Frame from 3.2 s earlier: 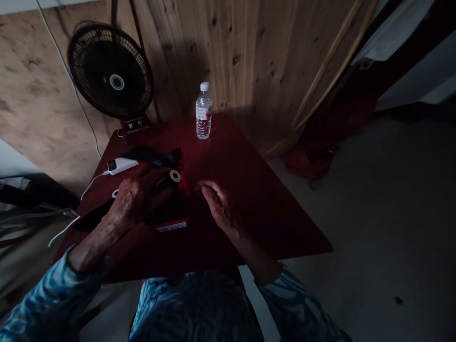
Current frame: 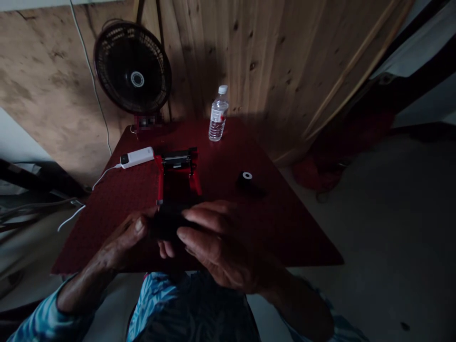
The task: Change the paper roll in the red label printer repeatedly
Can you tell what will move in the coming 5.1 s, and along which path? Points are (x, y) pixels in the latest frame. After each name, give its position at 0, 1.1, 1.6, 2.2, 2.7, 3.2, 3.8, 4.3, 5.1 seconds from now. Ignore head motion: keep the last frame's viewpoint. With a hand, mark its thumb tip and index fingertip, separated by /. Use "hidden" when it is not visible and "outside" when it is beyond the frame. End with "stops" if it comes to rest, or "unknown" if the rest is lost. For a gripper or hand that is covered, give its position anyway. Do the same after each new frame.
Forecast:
dark paper roll with white core: (167, 226) (176, 248) (175, 257) (182, 210) (169, 180) (178, 184) (176, 189) (172, 188) (172, 188)
left hand: (144, 222)/(172, 241) (167, 228)/(185, 197) (170, 225)/(203, 212) (169, 240)/(174, 208) (163, 188)/(159, 185) (170, 186)/(178, 186) (179, 199)/(183, 199) (180, 225)/(184, 213) (173, 225)/(164, 194)
right hand: (193, 244)/(178, 232) (181, 249)/(175, 214) (178, 268)/(169, 232) (177, 230)/(179, 211) (226, 212)/(219, 205) (232, 216)/(224, 212) (228, 215)/(221, 211) (205, 152)/(200, 146) (209, 189)/(197, 190)

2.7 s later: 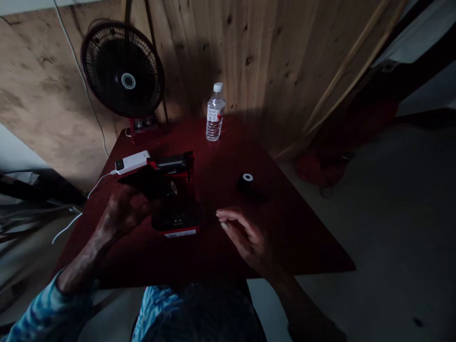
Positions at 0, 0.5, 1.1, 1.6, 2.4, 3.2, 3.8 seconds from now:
dark paper roll with white core: (162, 190) (174, 191) (170, 200) (165, 199) stops
left hand: (158, 198)/(153, 194) (167, 192)/(175, 192) (175, 208)/(180, 208) (177, 237)/(182, 222) (170, 237)/(159, 203) (156, 210)/(155, 193) (159, 210)/(157, 191)
right hand: (226, 221)/(218, 214) (233, 223)/(224, 218) (229, 222)/(221, 218) (201, 156)/(196, 149) (207, 196)/(195, 197) (206, 194)/(197, 192) (209, 193)/(198, 188)

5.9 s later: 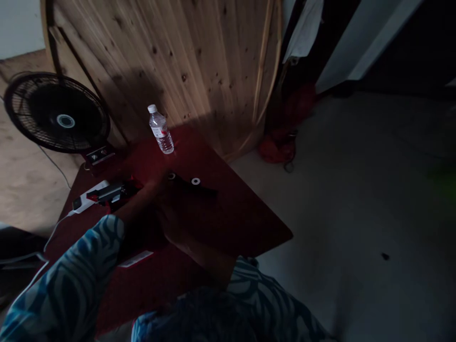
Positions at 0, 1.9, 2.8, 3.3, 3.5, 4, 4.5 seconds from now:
dark paper roll with white core: (195, 186) (135, 216) (104, 246) (101, 244) (99, 243) (91, 243) (85, 275)
left hand: (171, 181)/(175, 172) (106, 211)/(125, 226) (99, 251)/(119, 238) (91, 246)/(115, 236) (86, 249)/(108, 237) (87, 244)/(103, 219) (78, 278)/(102, 244)
right hand: (155, 209)/(144, 207) (163, 203)/(161, 203) (111, 256)/(113, 229) (127, 228)/(128, 221) (127, 232)/(129, 228) (124, 289)/(122, 290) (149, 259)/(145, 241)

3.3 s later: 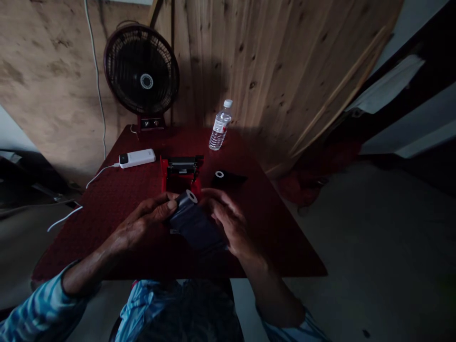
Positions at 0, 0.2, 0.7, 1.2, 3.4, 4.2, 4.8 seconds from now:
dark paper roll with white core: (185, 203) (184, 201) (182, 199) (184, 225) (171, 196) (179, 189) (186, 193)
left hand: (179, 201)/(188, 201) (179, 202)/(188, 199) (180, 198)/(183, 181) (177, 225)/(189, 204) (154, 193)/(166, 188) (171, 188)/(184, 192) (181, 194)/(184, 196)
right hand: (207, 199)/(201, 193) (202, 203)/(198, 199) (208, 251)/(195, 251) (251, 237)/(249, 219) (227, 212)/(220, 208) (223, 222)/(216, 219) (223, 221)/(215, 219)

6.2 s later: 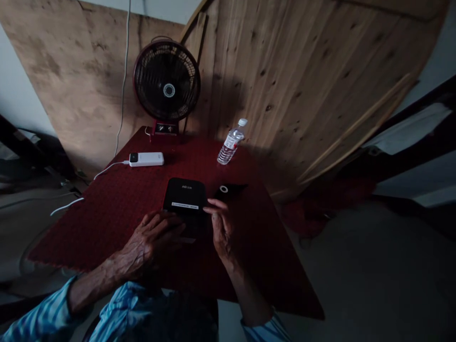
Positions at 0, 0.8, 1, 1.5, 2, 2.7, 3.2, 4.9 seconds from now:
dark paper roll with white core: (186, 198) (186, 198) (186, 198) (186, 198) (186, 198) (186, 198) (186, 198) (143, 200)
left hand: (176, 245)/(187, 228) (172, 236)/(170, 203) (170, 238)/(168, 199) (168, 204)/(168, 193) (168, 202)/(169, 193) (170, 202)/(170, 188) (167, 201)/(168, 185) (146, 194)/(143, 190)
right hand: (216, 213)/(204, 211) (215, 220)/(202, 212) (215, 219)/(202, 211) (213, 215)/(206, 202) (214, 218)/(206, 204) (211, 213)/(204, 200) (210, 213)/(204, 199) (206, 220)/(206, 209)

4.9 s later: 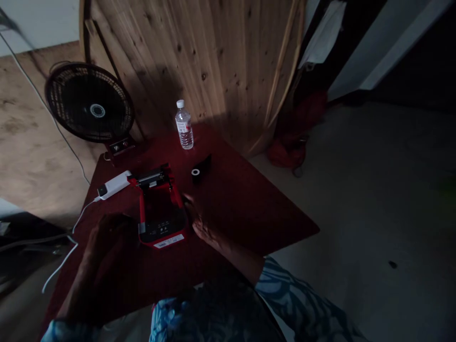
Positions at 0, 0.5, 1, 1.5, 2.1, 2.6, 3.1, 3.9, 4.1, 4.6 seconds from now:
dark paper roll with white core: (128, 229) (128, 228) (126, 226) (115, 228) (115, 228) hidden hidden hidden hidden hidden
dark paper roll with white core: (196, 177) (196, 177) (195, 179) (177, 205) (159, 230) (137, 218) (153, 202) (156, 204) stops
left hand: (126, 222)/(125, 220) (123, 221)/(121, 215) (116, 220)/(119, 214) (145, 245)/(150, 235) (147, 260)/(157, 266) (133, 227)/(132, 220) (156, 206)/(149, 212) (148, 211)/(156, 212) (154, 207)/(159, 208) (154, 216)/(159, 213)
right hand: (189, 213)/(185, 203) (189, 180)/(198, 163) (194, 181)/(199, 167) (180, 217)/(187, 195) (167, 242)/(170, 216) (170, 231)/(166, 209) (204, 211)/(199, 205) (203, 214)/(196, 211) (203, 215)/(197, 211) (194, 203)/(190, 198)

